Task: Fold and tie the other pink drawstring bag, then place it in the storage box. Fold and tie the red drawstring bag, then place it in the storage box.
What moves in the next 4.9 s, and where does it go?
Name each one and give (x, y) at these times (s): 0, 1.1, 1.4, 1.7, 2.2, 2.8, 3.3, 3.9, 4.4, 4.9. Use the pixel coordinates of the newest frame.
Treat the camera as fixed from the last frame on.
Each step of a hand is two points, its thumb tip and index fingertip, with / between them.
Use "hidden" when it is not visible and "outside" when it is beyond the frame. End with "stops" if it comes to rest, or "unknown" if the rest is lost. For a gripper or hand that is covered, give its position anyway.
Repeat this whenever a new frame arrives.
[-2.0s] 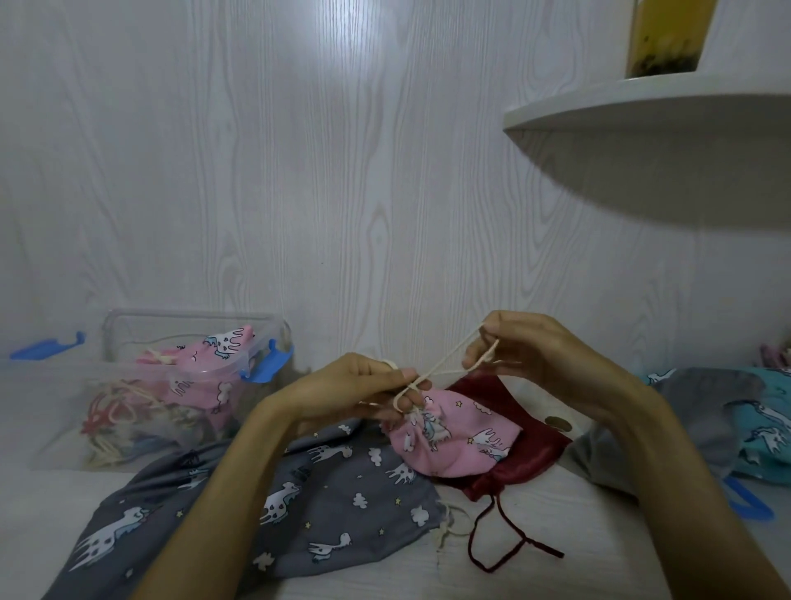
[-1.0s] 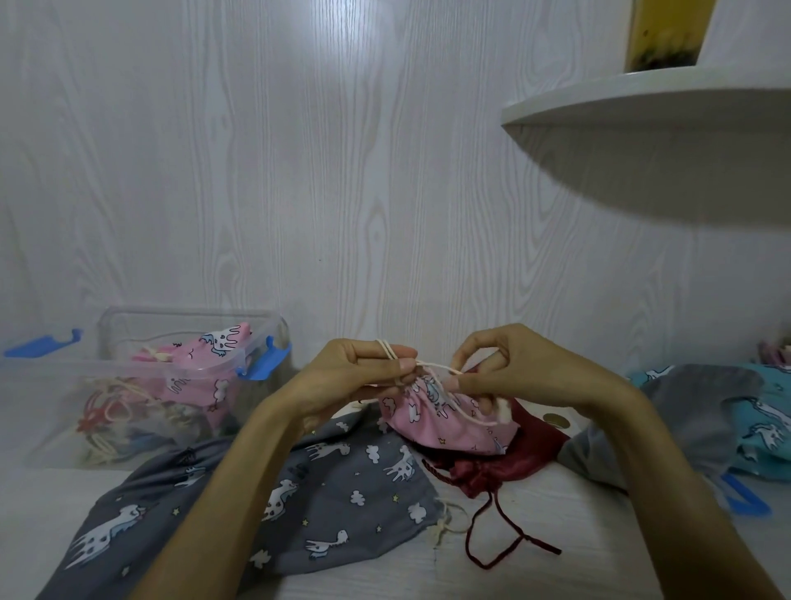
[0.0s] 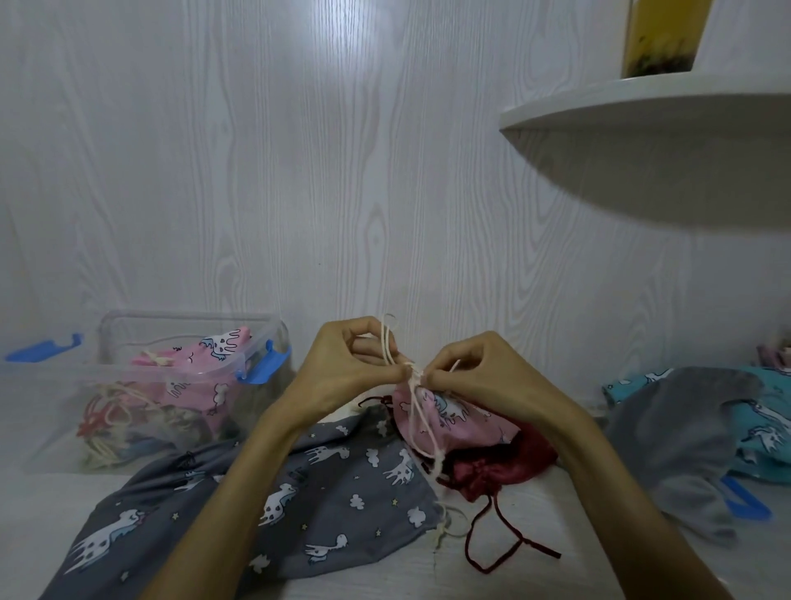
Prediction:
pink unicorn drawstring bag: (447, 421) (438, 406) (445, 409) (447, 420) (437, 402) (356, 332) (207, 336) (215, 339) (188, 339) (188, 339)
red satin drawstring bag: (508, 459) (508, 459) (508, 459) (508, 459) (508, 459) (508, 459) (508, 459) (508, 459) (463, 418) (491, 428)
gray unicorn drawstring bag: (282, 505) (282, 505) (282, 505) (282, 505) (282, 505) (282, 505) (282, 505) (282, 505) (175, 540) (250, 518)
left hand: (410, 375)/(400, 358) (399, 327)/(399, 346) (410, 341)/(409, 358) (400, 356)/(393, 376) (419, 369)/(423, 360) (292, 284)/(293, 289) (174, 357)/(141, 366) (190, 334)/(185, 333) (405, 486)/(404, 470) (377, 409)/(388, 393)
right hand: (419, 380)/(419, 386) (455, 336)/(452, 341) (445, 344)/(449, 360) (454, 356)/(453, 369) (451, 416)/(438, 352) (401, 308)/(398, 309) (250, 342)/(235, 314) (258, 339)/(250, 330) (431, 472)/(434, 439) (526, 480)/(494, 438)

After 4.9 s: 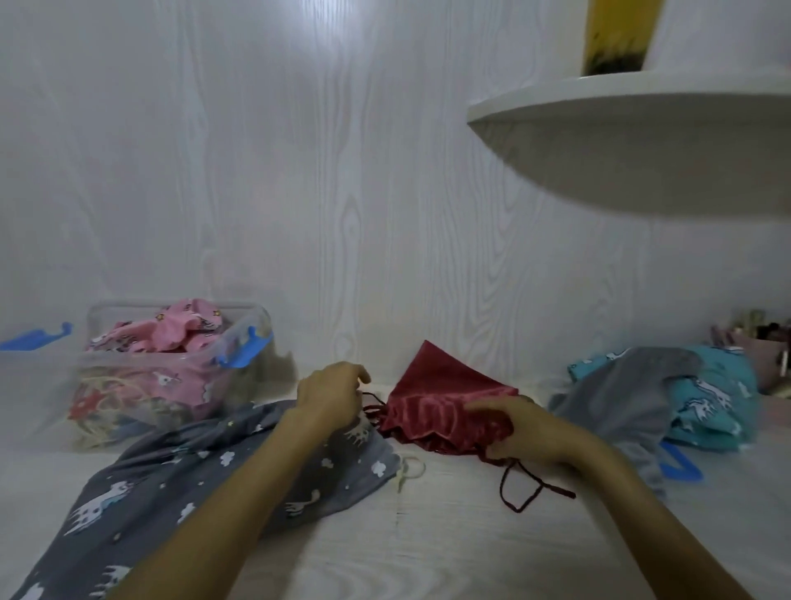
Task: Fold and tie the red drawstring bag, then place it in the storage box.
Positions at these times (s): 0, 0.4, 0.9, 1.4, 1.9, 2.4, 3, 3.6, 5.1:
red satin drawstring bag: (445, 403) (457, 410) (463, 396) (447, 417) (445, 445) (445, 446) (437, 440) (430, 436) (441, 419)
gray unicorn drawstring bag: (222, 480) (195, 488) stops
left hand: (354, 390)/(365, 375) (395, 441)/(391, 423) (410, 366)/(411, 382) (292, 401)/(305, 406) (341, 431)/(350, 419) (294, 423)/(282, 421) (323, 423)/(331, 393) (356, 433)/(358, 434) (406, 450)/(393, 439)
right hand: (486, 450)/(460, 414) (506, 471)/(526, 465) (546, 403)/(547, 419) (532, 409)/(533, 427) (527, 490)/(527, 493) (561, 466)/(581, 491) (537, 450)/(532, 442) (477, 455)/(476, 465) (479, 475)/(479, 462)

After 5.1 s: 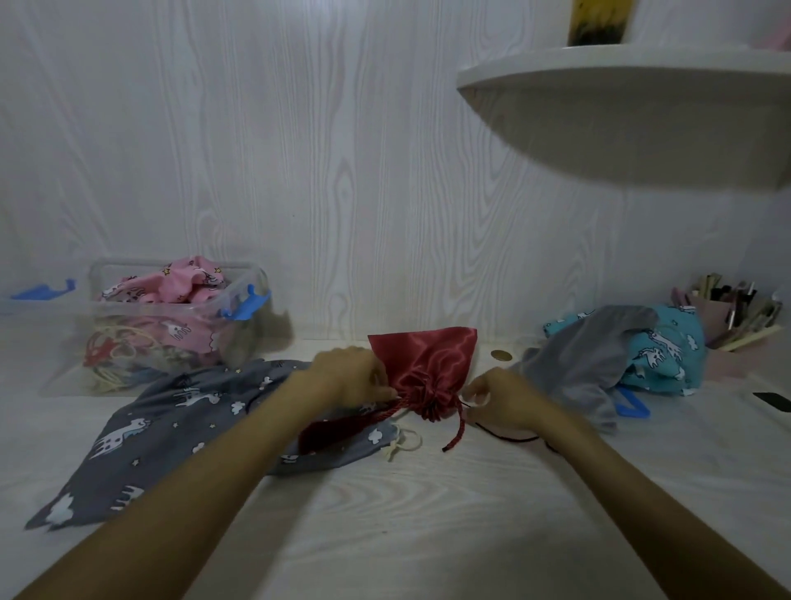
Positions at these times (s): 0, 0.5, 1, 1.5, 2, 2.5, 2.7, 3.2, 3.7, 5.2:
red satin drawstring bag: (426, 366) (423, 364) (415, 371) (413, 371) (423, 368) (400, 358) (402, 371) (431, 376) (454, 385) (414, 364)
left hand: (395, 392)/(384, 384) (389, 396)/(387, 384) (359, 383)/(352, 384) (357, 393)/(351, 414) (376, 345)/(386, 352) (388, 322)/(398, 337) (389, 319)/(395, 331) (423, 370)/(418, 390) (430, 372)/(416, 385) (405, 325)/(413, 340)
right hand: (458, 412)/(459, 403) (466, 388)/(468, 405) (452, 394)/(459, 404) (434, 412)/(436, 420) (424, 409)/(432, 421) (397, 390)/(399, 399) (402, 354)/(403, 366) (435, 343)/(470, 358) (434, 308)/(445, 313) (419, 327)/(417, 326)

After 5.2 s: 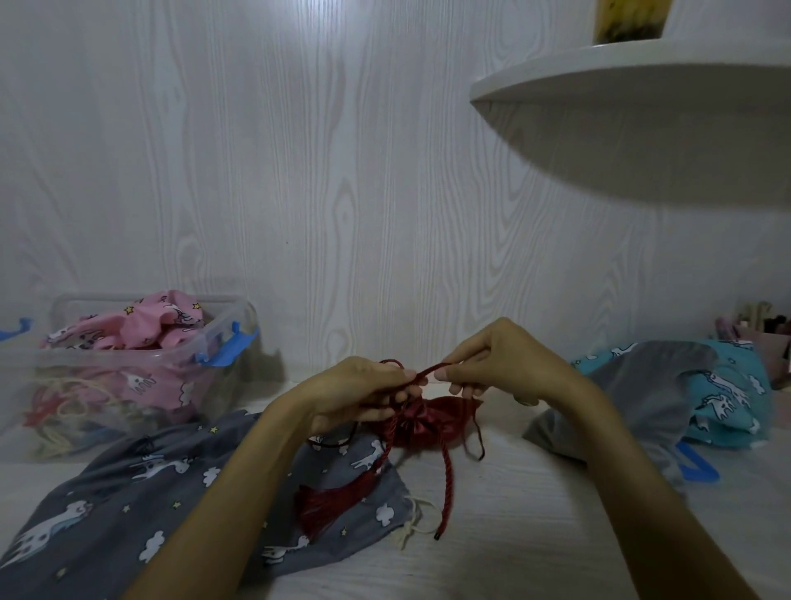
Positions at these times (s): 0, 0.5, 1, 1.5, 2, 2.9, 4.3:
red satin drawstring bag: (431, 421) (415, 399) (429, 417) (432, 426) (428, 407) (414, 414) (428, 426)
left hand: (419, 371)/(429, 390) (411, 364)/(412, 359) (402, 364)/(403, 352) (410, 358)/(411, 344) (416, 368)/(419, 357) (407, 349)/(409, 352) (352, 328)/(365, 334)
right hand: (436, 374)/(433, 372) (434, 340)/(424, 360) (402, 376)/(403, 385) (412, 367)/(411, 372) (465, 338)/(471, 340) (424, 332)/(452, 363) (474, 324)/(500, 344)

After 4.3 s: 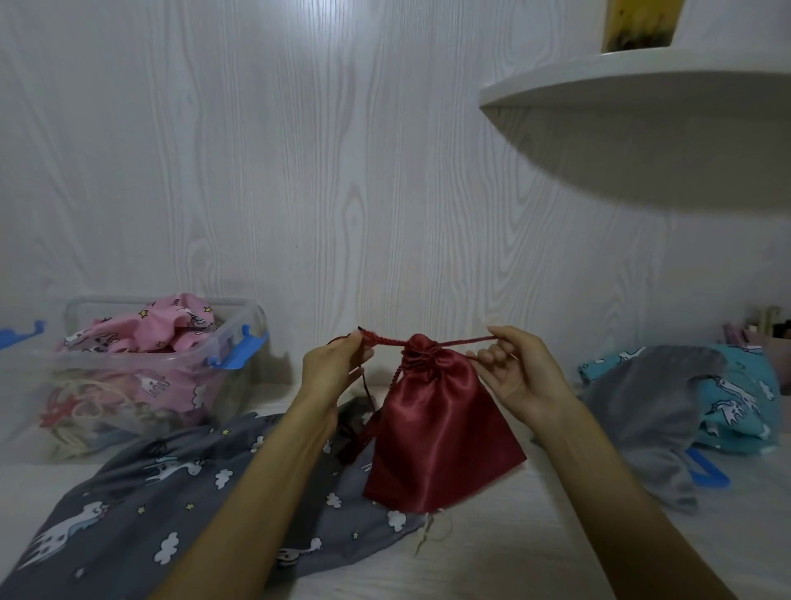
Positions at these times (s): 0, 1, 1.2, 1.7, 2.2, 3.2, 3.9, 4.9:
red satin drawstring bag: (438, 430) (441, 429) (435, 430) (508, 462) (505, 460) (435, 428) (424, 413) (483, 405)
left hand: (362, 332)/(374, 337) (374, 348)/(369, 356) (414, 361)/(432, 382) (464, 396)/(477, 411) (443, 370)/(440, 414) (425, 403)/(416, 388) (422, 350)/(407, 352) (405, 359)/(404, 356)
right hand: (483, 329)/(510, 349) (438, 410)/(474, 425) (436, 396)/(459, 418) (415, 352)/(401, 364) (452, 396)/(450, 398) (425, 402)/(413, 395) (421, 355)/(403, 358) (494, 292)/(482, 349)

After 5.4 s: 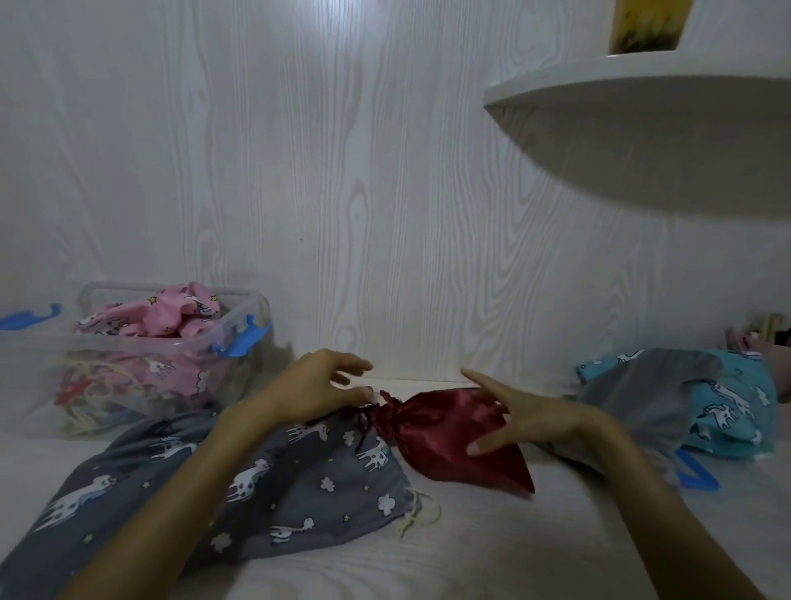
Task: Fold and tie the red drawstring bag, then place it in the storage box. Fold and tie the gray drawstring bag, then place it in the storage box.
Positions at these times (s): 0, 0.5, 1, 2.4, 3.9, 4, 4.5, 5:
red satin drawstring bag: (457, 435) (449, 403) (235, 226) hidden (67, 360) stops
gray unicorn drawstring bag: (241, 486) (241, 486) (241, 486) (241, 486) (354, 424) (360, 430) (366, 445) (362, 434)
left hand: (378, 395)/(377, 366) (379, 377)/(385, 359) (123, 213)/(124, 186) (147, 310)/(152, 313) (315, 442)/(331, 418) (303, 433)/(306, 412) (263, 521)/(238, 543) (174, 524)/(172, 459)
right hand: (463, 456)/(449, 374) (458, 415)/(451, 403) (247, 220)/(227, 206) (267, 354)/(247, 347) (391, 446)/(374, 431) (434, 434)/(414, 416) (480, 504)/(503, 537) (542, 528)/(538, 479)

